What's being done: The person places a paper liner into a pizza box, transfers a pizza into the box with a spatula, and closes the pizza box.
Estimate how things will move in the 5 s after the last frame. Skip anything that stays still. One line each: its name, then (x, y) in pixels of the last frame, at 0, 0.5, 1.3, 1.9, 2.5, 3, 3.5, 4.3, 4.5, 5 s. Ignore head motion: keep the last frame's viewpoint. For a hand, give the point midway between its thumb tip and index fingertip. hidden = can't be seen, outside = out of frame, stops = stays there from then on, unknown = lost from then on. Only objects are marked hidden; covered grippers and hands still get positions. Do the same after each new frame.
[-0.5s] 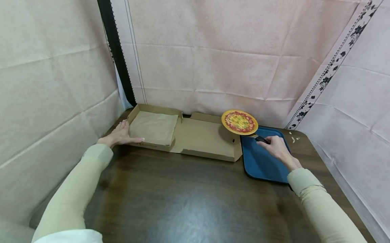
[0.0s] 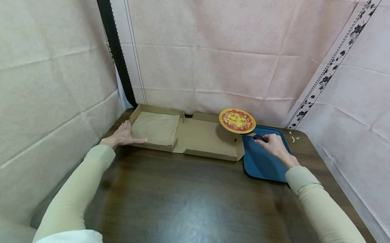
round pizza: (237, 121) (232, 120) (223, 118) (218, 118) (213, 118) (209, 117) (204, 116) (196, 114) (194, 114) (188, 114)
metal spatula with black handle: (252, 135) (248, 134) (239, 132) (234, 132) (230, 131) (226, 130) (221, 128) (214, 126) (212, 126) (206, 126)
right hand: (256, 142) (252, 141) (242, 139) (237, 138) (234, 138) (230, 137) (225, 135) (218, 134) (215, 133) (209, 133)

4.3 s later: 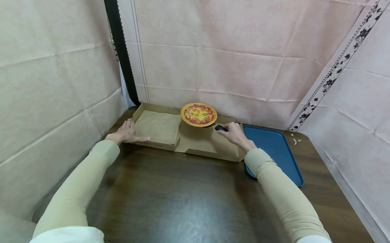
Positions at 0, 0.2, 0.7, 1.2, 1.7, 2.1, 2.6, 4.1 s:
round pizza: (199, 114) (197, 114) (192, 114) (185, 114) (178, 114) (174, 116) (169, 117) (158, 121)
metal spatula with black handle: (216, 126) (214, 126) (209, 126) (202, 126) (195, 126) (191, 127) (185, 129) (175, 130)
right hand: (220, 134) (218, 133) (212, 133) (204, 132) (198, 132) (193, 133) (188, 134) (178, 136)

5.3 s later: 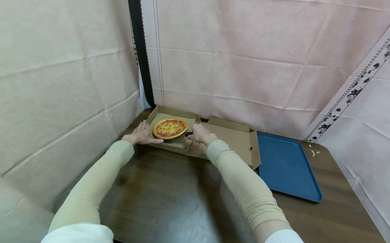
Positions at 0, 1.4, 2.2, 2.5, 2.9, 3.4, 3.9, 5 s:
metal spatula with black handle: (186, 134) (193, 133) (193, 135) (193, 135) (192, 136) (198, 134) (209, 134) (232, 133)
right hand: (189, 138) (199, 132) (201, 134) (200, 134) (200, 133) (207, 133) (217, 139) (239, 144)

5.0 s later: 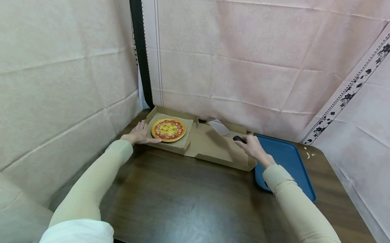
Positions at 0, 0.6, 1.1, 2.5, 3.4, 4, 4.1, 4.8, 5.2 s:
metal spatula with black handle: (230, 134) (238, 135) (248, 139) (277, 147) (290, 157) (293, 161) (293, 161) (297, 165) (298, 166)
right hand: (237, 145) (243, 145) (253, 149) (278, 156) (293, 166) (298, 171) (298, 171) (301, 174) (302, 175)

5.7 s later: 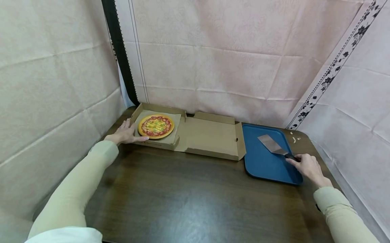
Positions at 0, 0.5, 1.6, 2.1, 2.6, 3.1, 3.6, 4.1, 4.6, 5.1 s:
cardboard pizza box: (186, 132) (186, 132) (186, 132) (186, 132) (186, 132) (185, 132) (186, 130) (184, 128) (182, 125) (176, 124)
right hand: (288, 159) (290, 159) (288, 162) (277, 146) (244, 144) (242, 143) (241, 128) (232, 110) (215, 95) (199, 86)

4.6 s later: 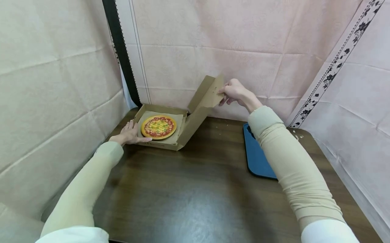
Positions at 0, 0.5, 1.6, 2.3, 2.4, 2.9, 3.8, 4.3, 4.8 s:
round pizza: (159, 127) (159, 127) (159, 127) (168, 132) (169, 131) (177, 134) (189, 140) stops
cardboard pizza box: (184, 125) (178, 124) (173, 124) (183, 127) (185, 127) (193, 129) (204, 132) stops
right hand: (216, 94) (200, 86) (192, 83) (206, 87) (208, 87) (215, 87) (226, 89) (232, 89) (233, 87)

